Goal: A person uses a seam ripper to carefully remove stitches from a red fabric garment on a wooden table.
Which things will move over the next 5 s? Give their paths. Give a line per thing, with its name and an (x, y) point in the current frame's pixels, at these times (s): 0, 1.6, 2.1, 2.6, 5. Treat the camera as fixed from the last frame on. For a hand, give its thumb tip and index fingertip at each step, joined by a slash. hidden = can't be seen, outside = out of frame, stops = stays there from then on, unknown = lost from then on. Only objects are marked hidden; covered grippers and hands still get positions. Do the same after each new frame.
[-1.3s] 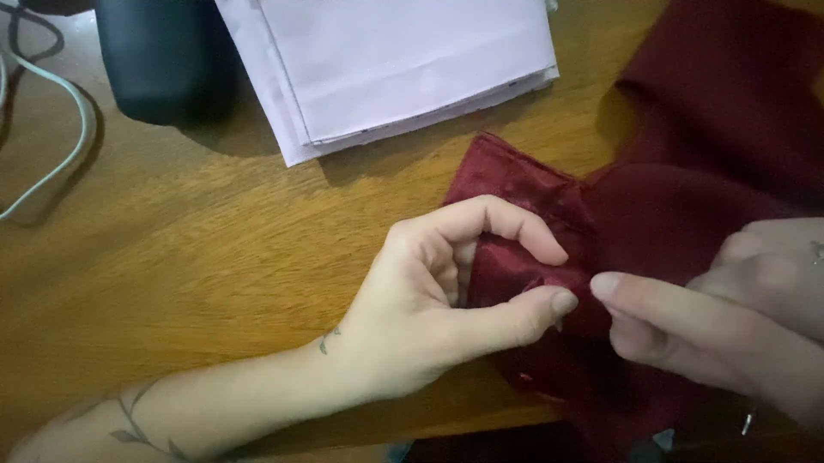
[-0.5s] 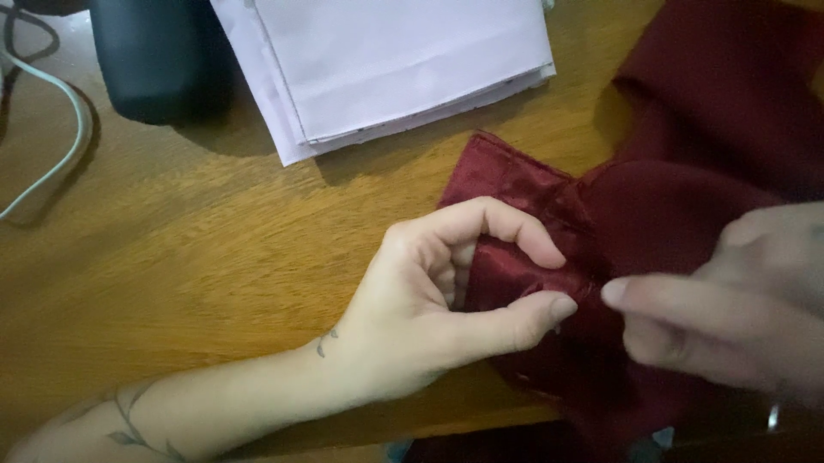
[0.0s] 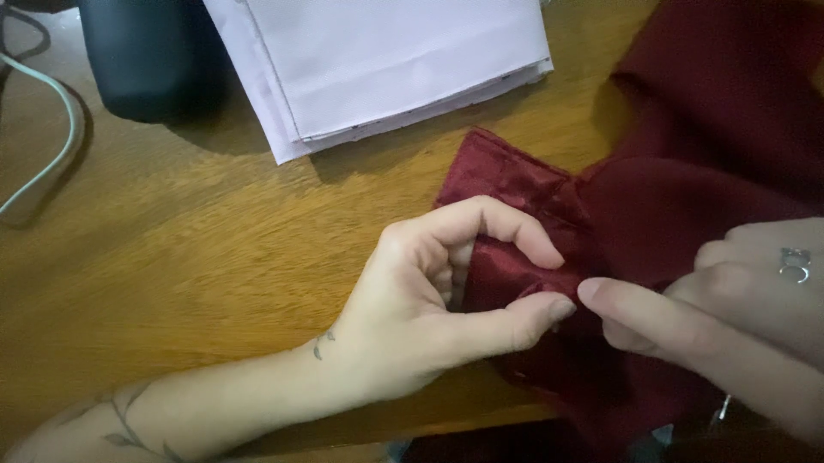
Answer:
dark red satin garment: (650, 221) (723, 213) (721, 224) (694, 188) (671, 175)
left hand: (562, 311)/(554, 268) (589, 309)/(583, 285) (581, 311)/(583, 289) (577, 303)/(574, 291) (554, 289)/(563, 276)

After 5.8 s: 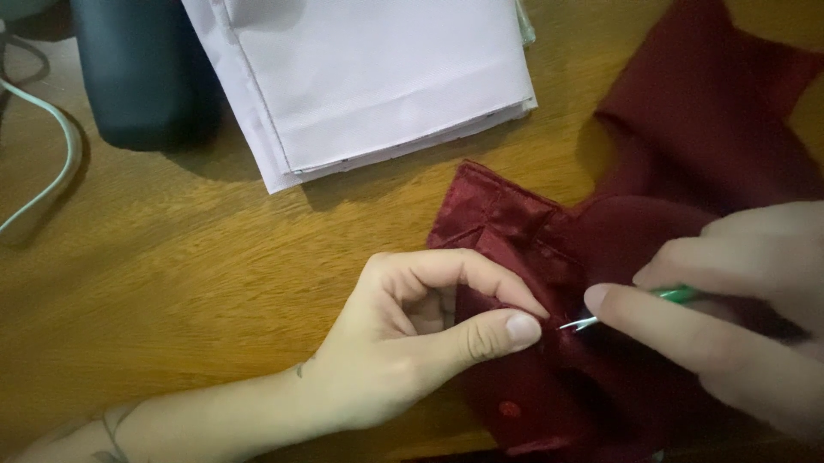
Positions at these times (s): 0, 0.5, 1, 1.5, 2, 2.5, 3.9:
dark red satin garment: (640, 234) (622, 220) (632, 236) (633, 237) (630, 236) (634, 235) (639, 241)
green-handled seam ripper: hidden (630, 310) (665, 309) (645, 323) (663, 363) (657, 406) (637, 345)
left hand: (529, 333)/(538, 317) (521, 330)/(530, 314) (525, 330)/(534, 316) (525, 330)/(534, 316) (531, 338)/(536, 323) (530, 333)/(529, 330) (530, 346)/(537, 341)

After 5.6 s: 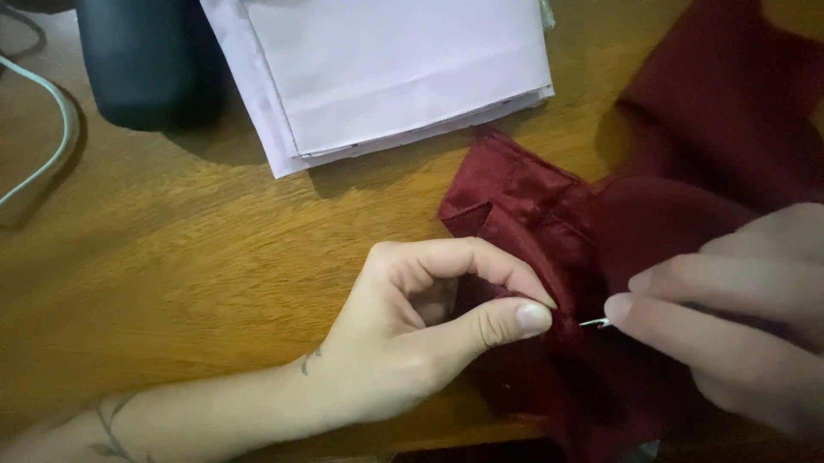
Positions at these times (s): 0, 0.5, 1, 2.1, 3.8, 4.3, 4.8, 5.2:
dark red satin garment: (657, 225) (658, 228) (655, 229) (659, 236) (691, 262) (668, 233) (659, 237) (656, 237)
green-handled seam ripper: hidden hidden (631, 333) (683, 444) hidden (636, 345) (638, 354) (637, 356)
left hand: (543, 317)/(545, 309) (543, 319)/(548, 310) (546, 322)/(552, 311) (550, 323)/(563, 314) (553, 332)/(567, 315) (544, 333)/(564, 327) (557, 367)/(560, 333) (555, 365)/(560, 333)

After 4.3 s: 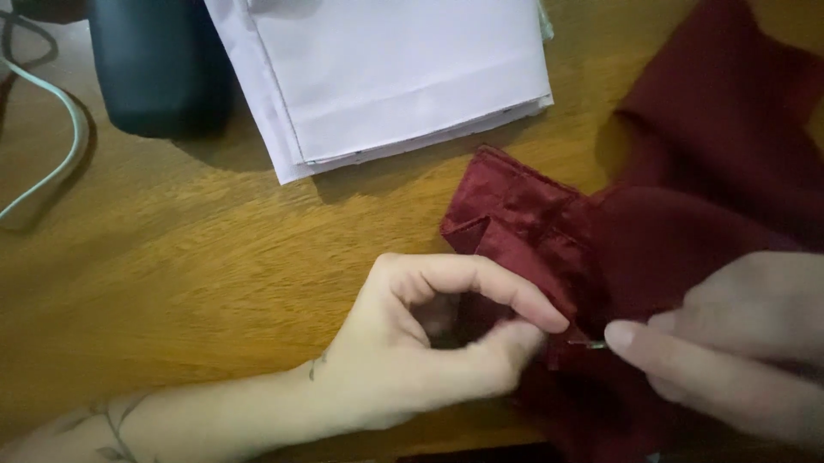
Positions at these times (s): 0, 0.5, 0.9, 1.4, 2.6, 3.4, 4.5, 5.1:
dark red satin garment: (657, 234) (648, 238) (645, 238) (645, 239) stops
green-handled seam ripper: (631, 345) (632, 353) (631, 355) (645, 361) (631, 351) (676, 358) (637, 367) (629, 360)
left hand: (539, 331)/(558, 324) (551, 364)/(554, 330) (550, 361)/(554, 330) (551, 364)/(554, 330) (551, 360)/(556, 330) (549, 367)/(555, 334) stops
right hand: (676, 410)/(642, 386) (644, 377)/(601, 340) (641, 372)/(599, 349) (661, 405)/(629, 362) (651, 374)/(601, 332) (699, 358)/(741, 398) (644, 400)/(604, 361) (634, 392)/(600, 348)

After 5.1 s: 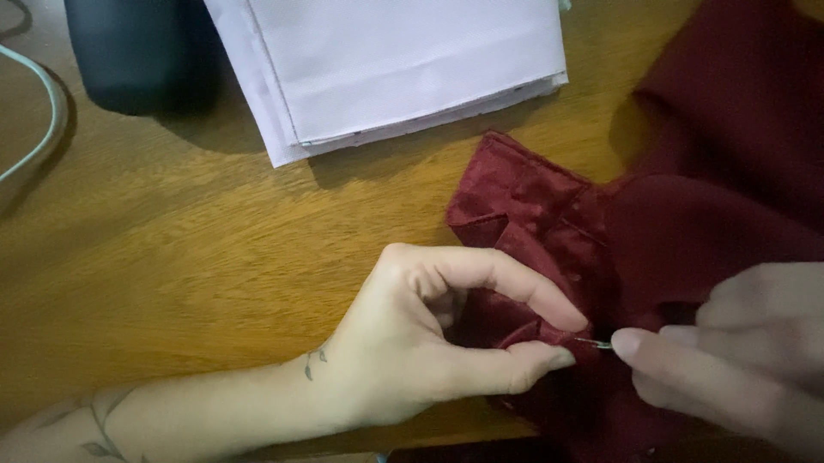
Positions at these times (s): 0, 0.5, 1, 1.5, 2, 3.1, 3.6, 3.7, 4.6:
dark red satin garment: (669, 229) (675, 230) (669, 233) (672, 232) (682, 232) (688, 237) (672, 210) stops
green-handled seam ripper: (644, 351) (701, 364) (761, 377) hidden hidden hidden (680, 329) stops
left hand: (566, 361)/(574, 324) (569, 370)/(577, 329) (566, 361)/(574, 323) (510, 307)/(577, 267) (525, 345)/(626, 285) (573, 347)/(587, 268) (566, 346)/(577, 246) (567, 346)/(579, 248) (568, 347)/(585, 249)
right hand: (647, 383)/(615, 339) (737, 330)/(767, 359) (667, 343)/(650, 312) (613, 402)/(627, 310) (678, 373)/(581, 344) (738, 193)/(638, 181) (609, 326)/(610, 305) (614, 321)/(613, 303) (615, 340)/(604, 313)

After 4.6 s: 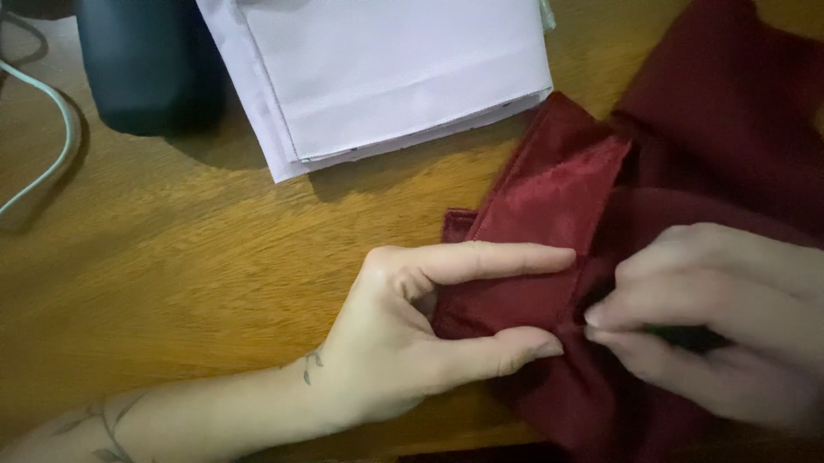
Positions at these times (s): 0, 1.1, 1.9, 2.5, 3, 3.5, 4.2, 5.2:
dark red satin garment: (646, 221) (650, 228) (641, 229) (624, 226) (696, 283) (703, 318) (707, 315) (708, 322)
green-handled seam ripper: (663, 334) (648, 384) (713, 315) (624, 305) (720, 423) outside (699, 431) (700, 431)
left hand: (551, 351)/(567, 256) (551, 354)/(567, 252) (543, 326)/(572, 321) (547, 328)/(554, 297) (570, 387)/(575, 352) (583, 409)/(586, 372) (586, 421)/(594, 382) (585, 425)/(597, 386)
right hand: (603, 345)/(591, 318) (596, 350)/(596, 362) (621, 329)/(620, 315) (630, 319)/(600, 309) (719, 435)/(785, 447) outside (674, 425)/(729, 438) (676, 417)/(726, 435)

